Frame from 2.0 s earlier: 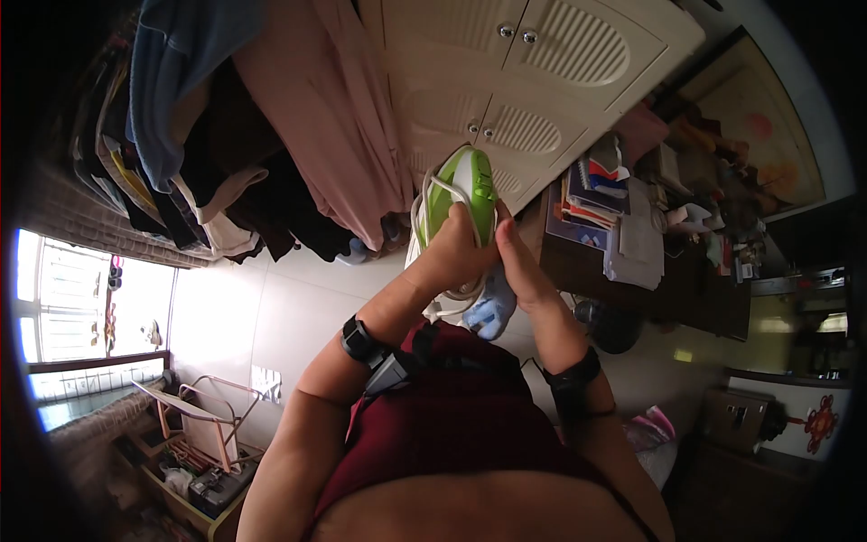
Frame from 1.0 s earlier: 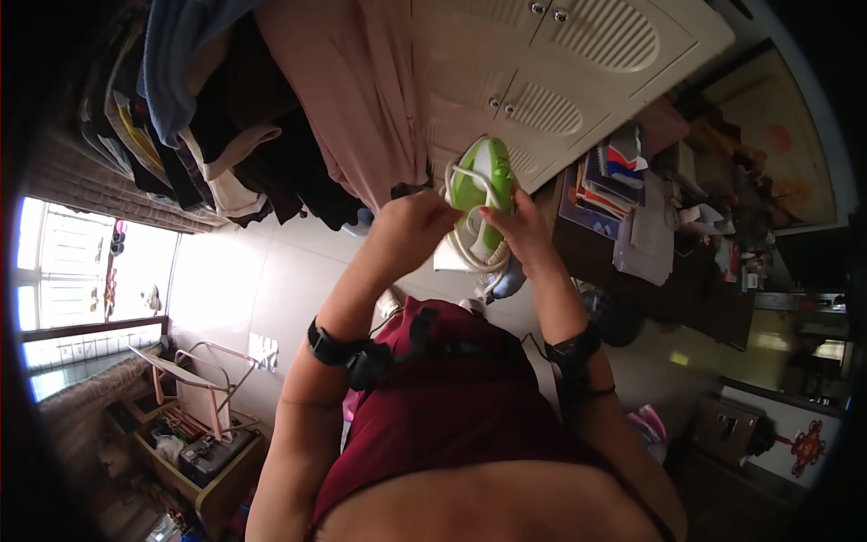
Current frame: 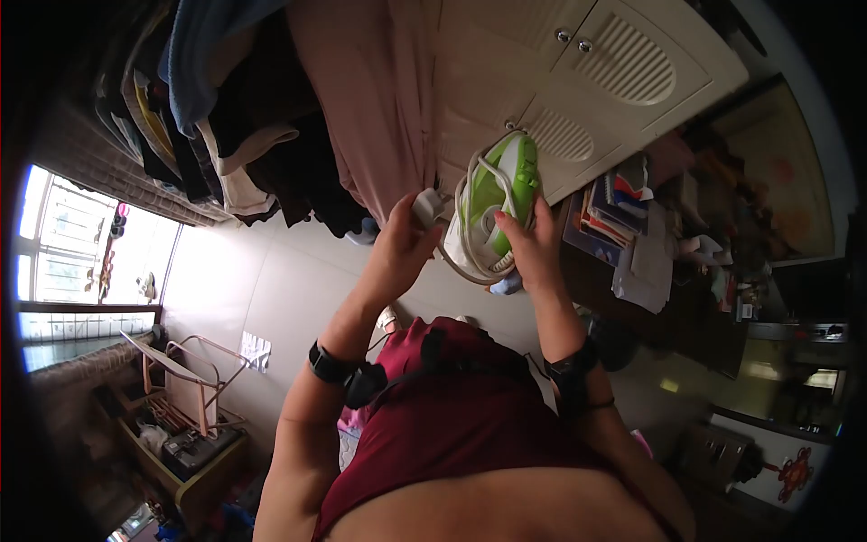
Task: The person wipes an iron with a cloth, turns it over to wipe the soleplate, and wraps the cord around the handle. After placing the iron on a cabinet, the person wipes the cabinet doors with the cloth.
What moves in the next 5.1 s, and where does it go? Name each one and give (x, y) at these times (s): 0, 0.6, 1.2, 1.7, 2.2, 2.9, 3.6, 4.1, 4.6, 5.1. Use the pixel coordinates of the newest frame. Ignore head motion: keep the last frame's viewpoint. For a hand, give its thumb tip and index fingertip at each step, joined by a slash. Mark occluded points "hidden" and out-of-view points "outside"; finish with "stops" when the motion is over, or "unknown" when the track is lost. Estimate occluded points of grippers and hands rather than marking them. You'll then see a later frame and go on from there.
green and white iron with cord: (493, 203) (509, 192) (518, 184) (555, 164) (698, 6) outside outside stops
small light blue cloth: (507, 283) hidden hidden hidden (725, 127) outside outside outside (667, 28) (539, 48)
left hand: (438, 231)/(419, 197) (485, 208)/(485, 181) (499, 198)/(481, 164) (501, 176)/(492, 129) (504, 20)/outside outside outside outside (618, 67)/(620, 17) (524, 50)/(523, 59)
right hand: (500, 212)/(517, 184) (501, 212)/(532, 177) (517, 205)/(543, 168) (579, 185)/(600, 130) unknown

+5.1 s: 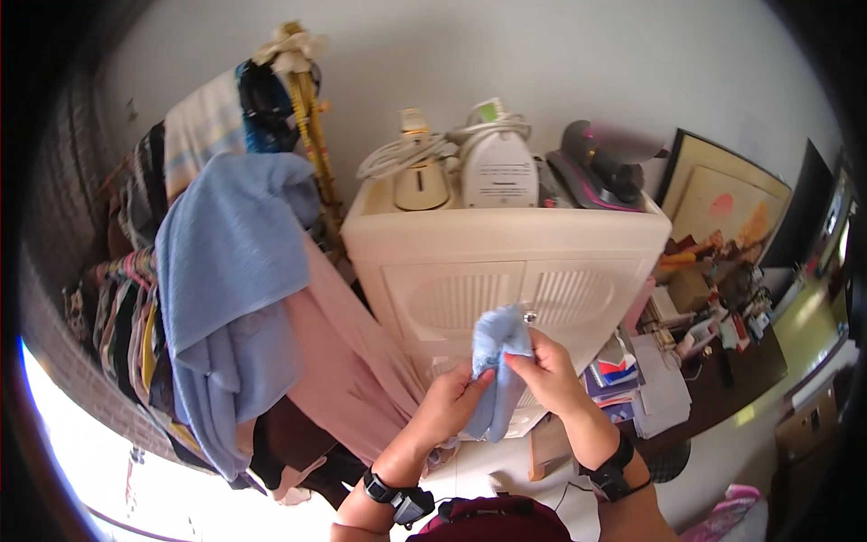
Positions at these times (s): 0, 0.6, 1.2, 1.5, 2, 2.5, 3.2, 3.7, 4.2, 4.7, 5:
small light blue cloth: (497, 369) (445, 424) (390, 500) (405, 498) (487, 331) (444, 314) (441, 340) (445, 328) (439, 331) (455, 334) (474, 336)
left hand: (486, 375)/(487, 374) (398, 423)/(384, 395) (368, 478)/(383, 480) (389, 481)/(410, 477) (465, 486)/(469, 472) (439, 508)/(444, 494) (433, 503)/(440, 491) (431, 500)/(439, 487) (423, 497)/(433, 486) (438, 492)/(448, 481) (446, 490)/(458, 480)
right hand: (505, 358)/(500, 337) (502, 399)/(478, 375) (449, 446)/(464, 418) (408, 500)/(404, 463) (487, 361)/(481, 335) (436, 332)/(420, 315) (441, 359)/(423, 351) (444, 340)/(425, 320) (434, 335)/(420, 311) (451, 332)/(440, 311) (474, 343)/(470, 321)

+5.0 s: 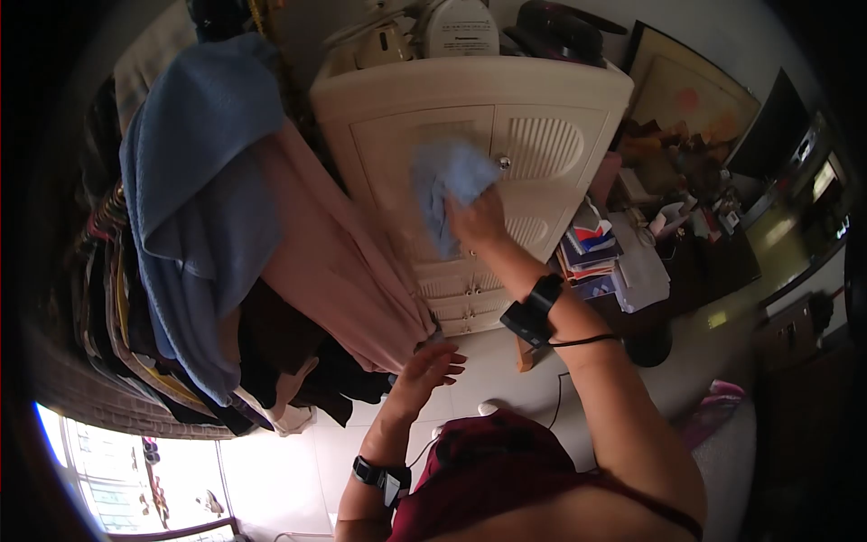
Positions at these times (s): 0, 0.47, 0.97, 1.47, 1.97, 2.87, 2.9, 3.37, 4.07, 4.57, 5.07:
small light blue cloth: (450, 187) (469, 176) (506, 181) (554, 155) (550, 176) (541, 128) (532, 129) (587, 135) (492, 105) (564, 164) (528, 222)
left hand: (447, 358)/(456, 347) (443, 352)/(450, 343) (498, 318)/(499, 309) (511, 299)/(510, 291) (494, 166)/(481, 154) (484, 171)/(477, 162) stops
right hand: (451, 194)/(444, 171) (479, 177)/(473, 167) (509, 177)/(507, 170) (555, 155)/(554, 146) (551, 172)/(548, 161) (529, 127)/(528, 111) (519, 127)/(518, 110) (593, 117)/(588, 104) (457, 136)/(456, 105) (558, 156)/(566, 142) (528, 232)/(519, 223)

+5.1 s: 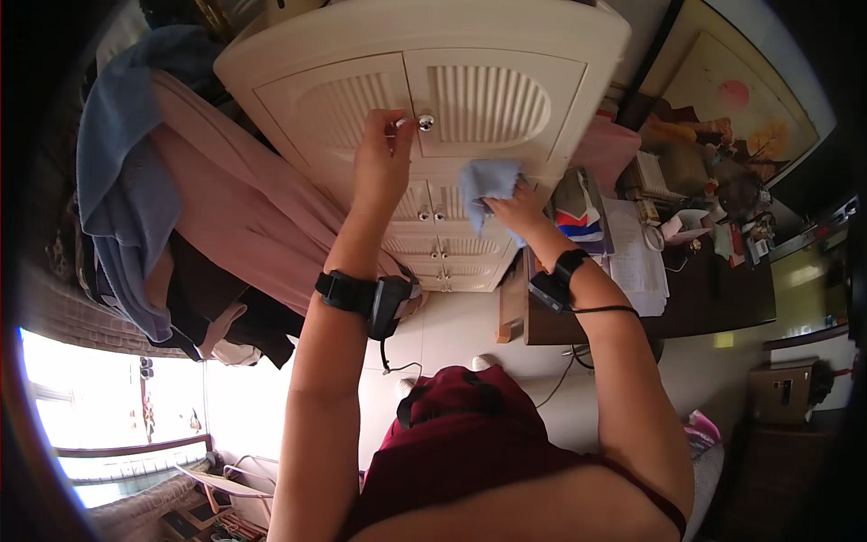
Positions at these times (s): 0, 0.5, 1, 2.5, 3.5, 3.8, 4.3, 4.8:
small light blue cloth: (490, 192) (480, 195) (515, 191) (505, 199) (483, 215) (484, 227) (500, 218) (497, 214)
left hand: (410, 126)/(399, 116) (410, 125)/(399, 117) (358, 177)/(343, 163) (319, 217)/(311, 209) (398, 302)/(399, 300) (411, 308)/(413, 305) (424, 301)/(432, 301) (438, 287)/(446, 290)
right hand: (488, 204)/(480, 192) (498, 199)/(491, 190) (520, 196)/(512, 183) (496, 219)/(506, 205) (495, 218)/(489, 208) (496, 240)/(486, 229) (504, 227)/(495, 216) (506, 219)/(502, 211)

